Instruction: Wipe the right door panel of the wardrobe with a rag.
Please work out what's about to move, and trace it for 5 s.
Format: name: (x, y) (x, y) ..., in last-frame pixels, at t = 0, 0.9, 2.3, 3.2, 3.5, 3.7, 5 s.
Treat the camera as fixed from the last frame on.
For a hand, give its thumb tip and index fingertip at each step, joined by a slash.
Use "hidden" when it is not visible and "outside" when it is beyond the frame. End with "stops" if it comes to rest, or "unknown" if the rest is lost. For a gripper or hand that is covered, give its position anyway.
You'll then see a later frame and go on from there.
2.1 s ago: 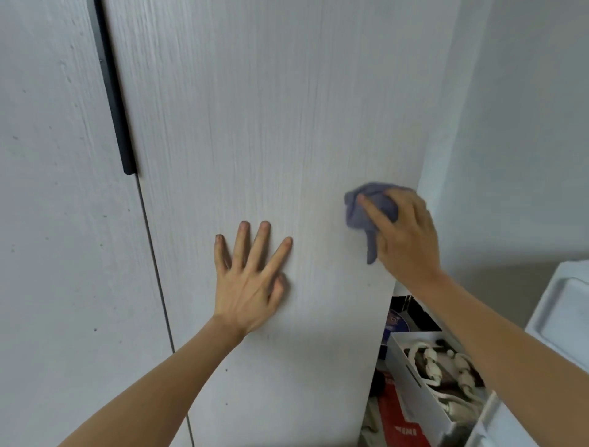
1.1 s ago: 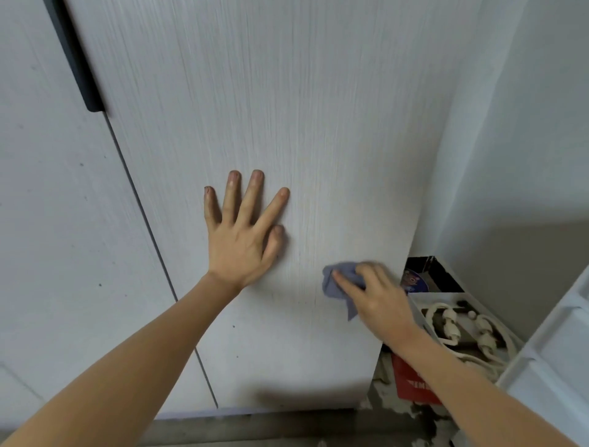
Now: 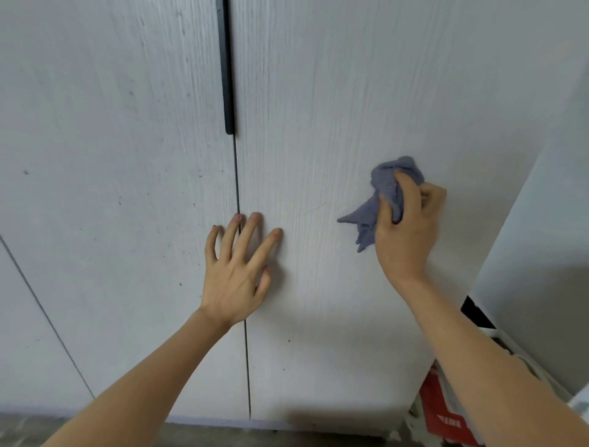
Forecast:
purple rag: (387, 196) (270, 319) (261, 367) (340, 312) (342, 355) (370, 322) (419, 342)
left hand: (262, 261)/(271, 226) (218, 293)/(219, 258) (227, 308)/(220, 280) (240, 307)/(221, 278) (241, 307)/(218, 283) (244, 301)/(218, 282) (251, 298)/(220, 281)
right hand: (389, 196)/(395, 172) (288, 332)/(266, 313) (280, 382)/(263, 373) (344, 314)/(338, 304) (359, 362)/(340, 350) (378, 321)/(366, 313) (422, 353)/(424, 337)

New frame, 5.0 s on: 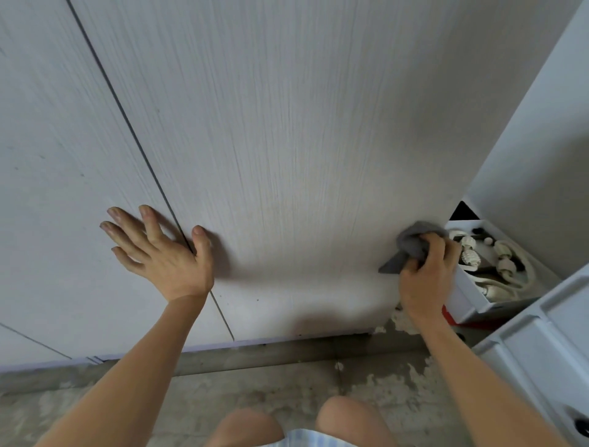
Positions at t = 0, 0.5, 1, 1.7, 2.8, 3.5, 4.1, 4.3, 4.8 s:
purple rag: (414, 243) (410, 258) (316, 285) (277, 303) (198, 199) (158, 101) (241, 323) (264, 331) (223, 331)
left hand: (193, 219)/(142, 201) (197, 221)/(141, 204) (198, 229)/(145, 209) (187, 260)/(165, 225) (163, 269)/(162, 235) (145, 268)/(146, 229) (171, 291)/(166, 257) (176, 290)/(167, 256) (179, 293)/(170, 260)
right hand: (418, 255)/(420, 237) (411, 270)/(420, 255) (320, 292)/(326, 279) (290, 292)/(305, 289) (207, 198)/(198, 175) (173, 119)/(159, 80) (247, 326)/(244, 317) (278, 328)/(285, 317) (240, 326)/(238, 320)

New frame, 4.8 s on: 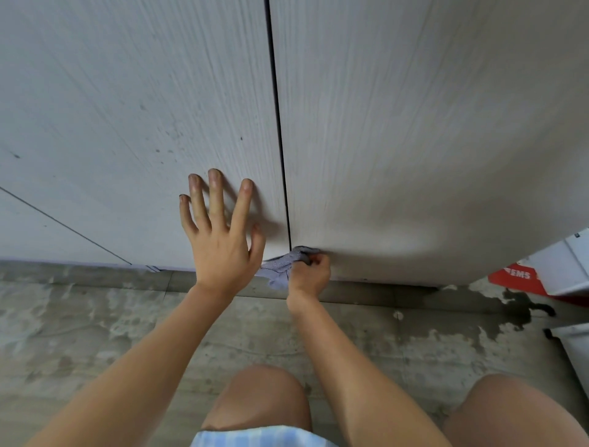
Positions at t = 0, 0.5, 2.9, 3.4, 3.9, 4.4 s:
purple rag: (286, 265) (374, 286) (449, 280) (341, 237) (434, 138) outside
left hand: (250, 219)/(246, 174) (273, 248)/(253, 211) (305, 244)/(255, 218) (280, 246)/(248, 207) (296, 198)/(264, 123) outside
right hand: (306, 263)/(304, 256) (389, 283)/(401, 278) (469, 269)/(467, 261) (373, 235)/(368, 232) (499, 132)/(529, 114) outside

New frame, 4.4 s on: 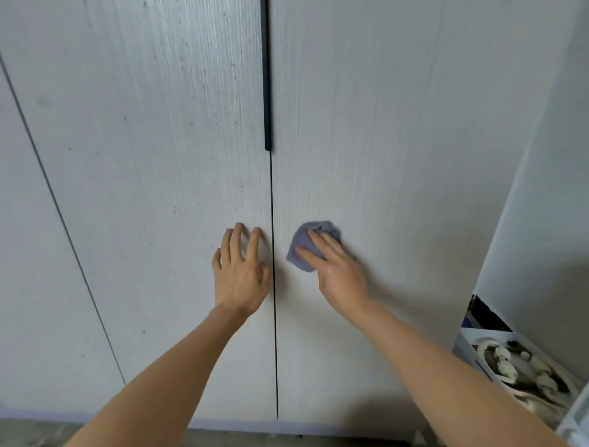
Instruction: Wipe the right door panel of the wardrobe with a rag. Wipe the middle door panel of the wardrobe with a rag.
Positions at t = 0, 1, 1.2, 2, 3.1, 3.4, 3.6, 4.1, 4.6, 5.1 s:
purple rag: (310, 243) outside outside hidden outside hidden hidden hidden hidden hidden
left hand: (259, 267)/(253, 232) outside outside unknown
right hand: (324, 263)/(300, 247) outside outside unknown

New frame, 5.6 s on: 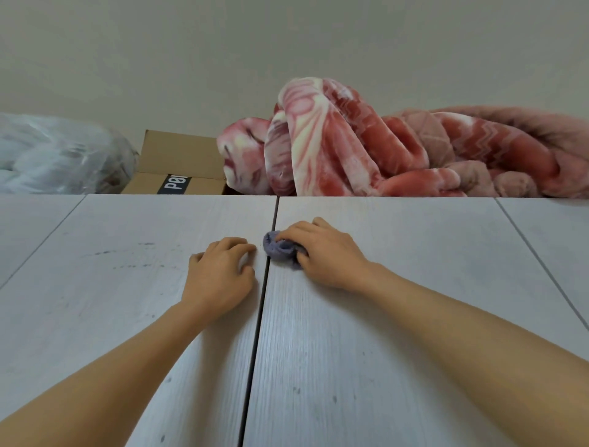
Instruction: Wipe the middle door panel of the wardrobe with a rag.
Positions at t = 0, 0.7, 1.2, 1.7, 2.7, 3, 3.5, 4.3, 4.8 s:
purple rag: (281, 247) (330, 232) (357, 277) (453, 289) (492, 252) (457, 212) (373, 242) (274, 437) outside
left hand: (248, 257)/(254, 237) (251, 268)/(258, 255) (266, 289)/(267, 264) (373, 304)/(370, 268) (452, 301)/(417, 281) (437, 297)/(416, 278) (340, 318)/(330, 295) outside outside
right hand: (297, 242)/(276, 231) (335, 239)/(327, 219) (378, 278)/(353, 257) (472, 296)/(447, 269) (512, 257)/(492, 235) (462, 225)/(460, 198) (384, 257)/(371, 223) outside/(268, 411) outside

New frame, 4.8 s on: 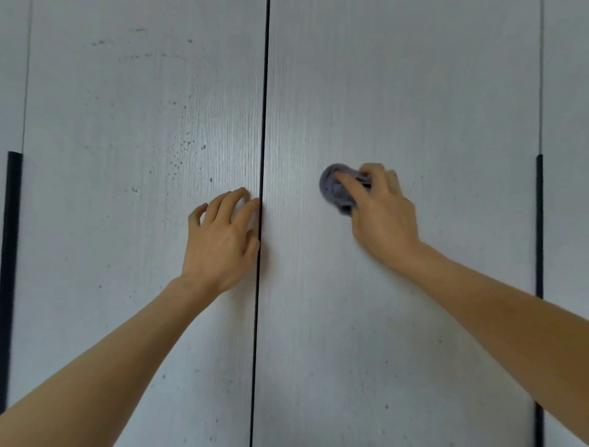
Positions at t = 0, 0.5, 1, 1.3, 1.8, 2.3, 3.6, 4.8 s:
purple rag: (341, 187) (406, 156) (469, 152) (447, 303) (480, 229) (495, 299) (371, 287) (305, 284)
left hand: (250, 232)/(253, 209) (322, 233)/(321, 207) (381, 259)/(380, 223) (398, 259)/(390, 221) (401, 262)/(391, 226) (392, 314)/(386, 281) (302, 285)/(297, 257) (236, 333)/(240, 299)
right hand: (352, 215)/(337, 181) (417, 177)/(408, 143) (493, 167)/(472, 135) (470, 297)/(442, 293) (498, 240)/(475, 215) (516, 303)/(497, 289) (395, 290)/(371, 276) (326, 296)/(306, 277)

